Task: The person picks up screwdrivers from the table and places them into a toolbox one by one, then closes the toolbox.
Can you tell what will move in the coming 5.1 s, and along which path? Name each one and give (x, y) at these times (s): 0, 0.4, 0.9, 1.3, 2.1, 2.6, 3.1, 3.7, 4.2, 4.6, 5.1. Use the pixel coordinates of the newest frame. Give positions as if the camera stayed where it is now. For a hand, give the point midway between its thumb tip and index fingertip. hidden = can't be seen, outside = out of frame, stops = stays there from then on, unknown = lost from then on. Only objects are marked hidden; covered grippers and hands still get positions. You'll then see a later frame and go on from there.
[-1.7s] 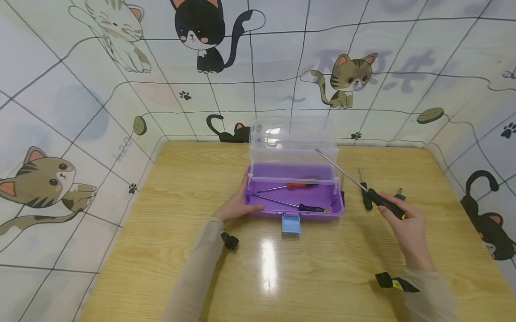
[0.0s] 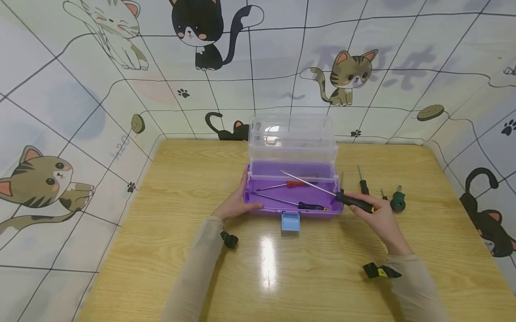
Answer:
large black screwdriver with yellow cap: (334, 194) (330, 197) (322, 201) (318, 200) (301, 197) (300, 198) stops
right hand: (352, 200) (348, 202) (339, 204) (336, 203) (318, 200) (316, 201) (316, 200) (315, 197) (323, 196) (330, 194) (337, 194)

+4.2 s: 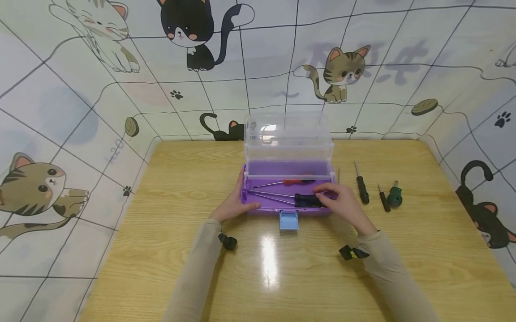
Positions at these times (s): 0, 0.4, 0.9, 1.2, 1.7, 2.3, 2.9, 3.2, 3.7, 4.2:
right hand: (319, 194) (327, 192) (333, 192) (337, 189) (345, 186) (353, 186) (361, 183) (366, 185) stops

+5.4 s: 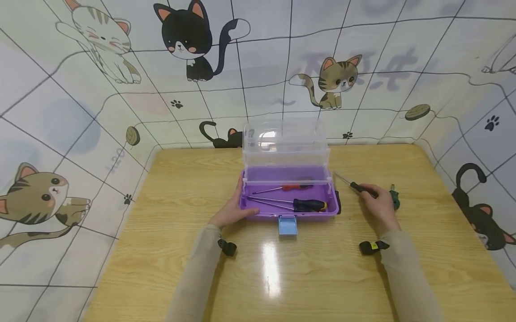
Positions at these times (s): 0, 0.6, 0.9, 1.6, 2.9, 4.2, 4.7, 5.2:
medium dark-handled screwdriver: (355, 185) (354, 185) (353, 184) (353, 181) (344, 178) (322, 172) (312, 169) (304, 167)
right hand: (365, 188) (365, 187) (363, 185) (364, 182) (356, 180) (332, 172) (323, 168) (314, 167)

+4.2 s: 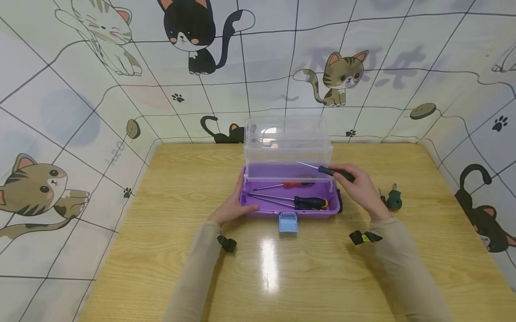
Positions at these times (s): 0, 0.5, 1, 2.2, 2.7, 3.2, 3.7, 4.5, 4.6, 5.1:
medium dark-handled screwdriver: (325, 170) (315, 166) (307, 165) (294, 165) (297, 173) stops
right hand: (335, 170) (326, 166) (317, 165) (304, 164) (313, 164) (329, 162) (334, 164) (343, 170) (344, 172) (345, 180)

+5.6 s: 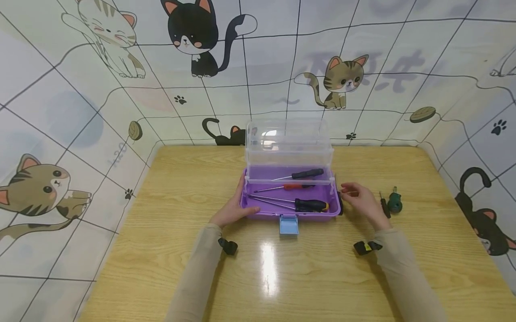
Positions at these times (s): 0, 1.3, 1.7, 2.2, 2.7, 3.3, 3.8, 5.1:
slim black screwdriver: (339, 193) (338, 193) (338, 192) (342, 191) (345, 186) (347, 182) (346, 180) (341, 178)

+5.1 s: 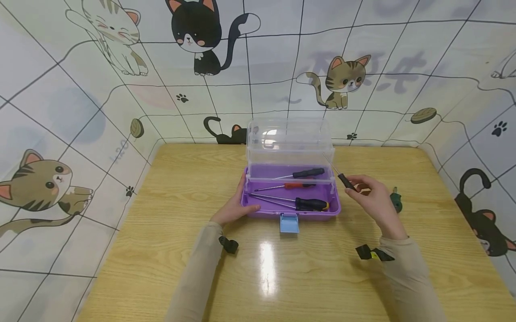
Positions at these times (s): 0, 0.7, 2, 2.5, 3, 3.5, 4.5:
slim black screwdriver: (342, 177) (326, 172) (299, 166) (297, 167) (296, 160) stops
right hand: (349, 183) (334, 177) (310, 168) (315, 165) (324, 171) (323, 171) (346, 174)

